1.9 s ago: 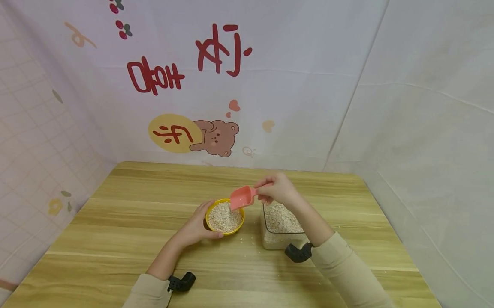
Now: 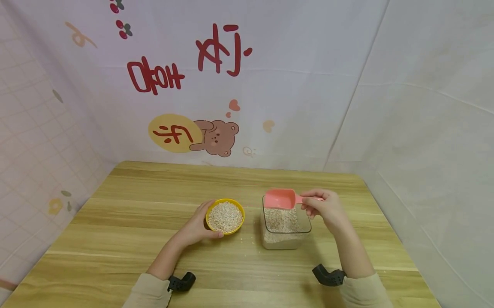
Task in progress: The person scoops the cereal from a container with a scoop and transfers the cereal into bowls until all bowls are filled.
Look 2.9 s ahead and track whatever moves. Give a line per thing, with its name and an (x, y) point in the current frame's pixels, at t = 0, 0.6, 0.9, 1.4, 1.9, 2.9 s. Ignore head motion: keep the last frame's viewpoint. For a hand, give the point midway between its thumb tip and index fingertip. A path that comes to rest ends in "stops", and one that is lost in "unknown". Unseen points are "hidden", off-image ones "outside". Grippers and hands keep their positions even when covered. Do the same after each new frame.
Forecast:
pink plastic scoop: (283, 199) (286, 207) (284, 209) (282, 213) stops
right hand: (301, 199) (305, 206) (301, 208) (298, 210) (296, 213) (302, 218)

